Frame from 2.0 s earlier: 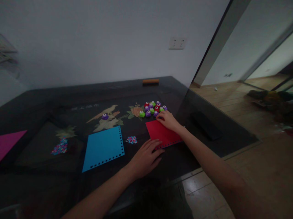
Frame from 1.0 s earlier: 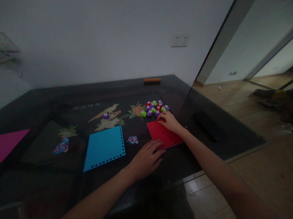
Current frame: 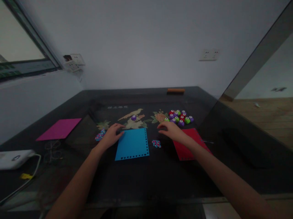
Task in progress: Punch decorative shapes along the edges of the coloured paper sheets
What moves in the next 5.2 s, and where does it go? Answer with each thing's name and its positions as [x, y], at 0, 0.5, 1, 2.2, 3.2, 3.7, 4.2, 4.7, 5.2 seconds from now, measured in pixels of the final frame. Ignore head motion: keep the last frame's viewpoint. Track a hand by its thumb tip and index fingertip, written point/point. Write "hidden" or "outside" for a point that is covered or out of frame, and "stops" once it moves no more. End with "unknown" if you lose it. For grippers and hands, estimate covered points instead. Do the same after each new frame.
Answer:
blue paper sheet with punched edges: [133, 143] [132, 143] [132, 142] [144, 133] [165, 127] [165, 128] [168, 126] [169, 124] [172, 122]
left hand: [124, 132]/[125, 128] [126, 138]/[126, 129] [125, 138]/[124, 131] unknown
right hand: [160, 131]/[158, 129] [141, 137]/[140, 128] [141, 136]/[140, 129] [152, 124]/[152, 122] [167, 136]/[166, 130] [166, 137]/[166, 128] [168, 136]/[167, 127] [169, 134]/[168, 126] [170, 132]/[170, 125]

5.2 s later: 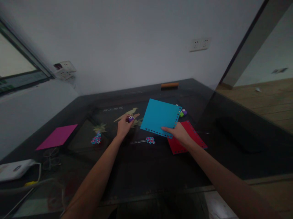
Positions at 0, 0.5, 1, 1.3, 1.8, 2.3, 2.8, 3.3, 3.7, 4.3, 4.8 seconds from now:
blue paper sheet with punched edges: [161, 117] [162, 116] [165, 114] [166, 112] [166, 111] [165, 111] [164, 113] [162, 115] stops
small purple craft punch: [130, 119] [138, 121] [139, 128] stops
left hand: [134, 120]/[132, 117] [141, 123]/[141, 120] [142, 130]/[142, 125] [142, 130]/[143, 126] [144, 133]/[144, 128] [145, 133]/[144, 128] [145, 133]/[144, 128] [144, 132]/[144, 128] [144, 132]/[144, 127] [143, 131]/[143, 127] [142, 130]/[142, 128]
right hand: [162, 128]/[162, 121] [163, 126]/[164, 119] [164, 125]/[165, 117] [164, 124]/[168, 114] [164, 125]/[170, 112] [163, 125]/[169, 112] [162, 125]/[167, 113] [161, 127]/[164, 115] [161, 128]/[164, 115] [160, 128]/[163, 117] [160, 128]/[162, 118]

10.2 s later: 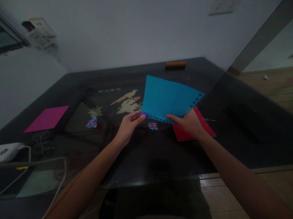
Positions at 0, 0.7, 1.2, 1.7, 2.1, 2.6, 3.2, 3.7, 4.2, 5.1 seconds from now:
blue paper sheet with punched edges: [168, 100] [167, 99] [167, 99] [167, 99] [168, 99] [169, 98] [174, 95] [175, 94] [175, 92] [205, 106]
small purple craft punch: [145, 115] [145, 115] [144, 115] [144, 115] [145, 115] [145, 116] [147, 119] [148, 125] [146, 122] [145, 115]
left hand: [146, 116]/[146, 112] [146, 116]/[146, 112] [146, 116]/[146, 112] [146, 116]/[146, 112] [146, 116]/[147, 112] [147, 117]/[148, 112] [150, 119]/[151, 114] [151, 128]/[156, 122] [149, 123]/[152, 117] [149, 118]/[149, 113]
right hand: [167, 114]/[169, 101] [167, 115]/[169, 101] [167, 115]/[169, 101] [167, 115]/[169, 100] [167, 115]/[169, 100] [167, 113]/[170, 102] [171, 111]/[176, 96] [172, 109]/[177, 95] [177, 104]/[175, 98] [210, 107]/[210, 104]

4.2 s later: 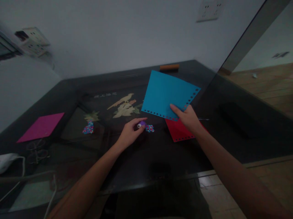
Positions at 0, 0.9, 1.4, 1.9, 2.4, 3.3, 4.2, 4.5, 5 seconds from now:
blue paper sheet with punched edges: [168, 95] [199, 106] [198, 106] [206, 102] [200, 109] [186, 121] [186, 123] stops
small purple craft punch: [141, 125] [141, 118] [156, 104] [155, 100] [159, 101] stops
left hand: [145, 126]/[148, 119] [145, 121]/[145, 115] [159, 107]/[158, 102] [159, 101]/[158, 97] [160, 105]/[161, 97] [169, 136]/[175, 129] [169, 138]/[175, 131] [170, 140]/[178, 134] [178, 150]/[184, 145]
right hand: [170, 106]/[169, 100] [201, 107]/[202, 104] [202, 108]/[200, 105] [209, 105]/[208, 102] [204, 110]/[203, 106] [191, 120]/[190, 111] [192, 118]/[192, 111] [199, 112]/[199, 109] [188, 108]/[183, 106]

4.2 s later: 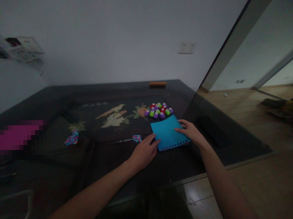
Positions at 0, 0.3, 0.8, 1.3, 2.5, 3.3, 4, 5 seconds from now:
left hand: [155, 148]/[160, 141] [156, 149]/[163, 143] [163, 159]/[168, 154] [163, 158]/[168, 152] [162, 157]/[167, 153] [161, 157]/[167, 151] [158, 150]/[161, 146] [137, 185]/[130, 185]
right hand: [175, 129]/[176, 122] [181, 123]/[181, 121] [172, 120]/[168, 118] [170, 120]/[168, 119] [169, 120]/[169, 120] [169, 120]/[169, 120] [173, 113]/[174, 113] [141, 195]/[152, 181]

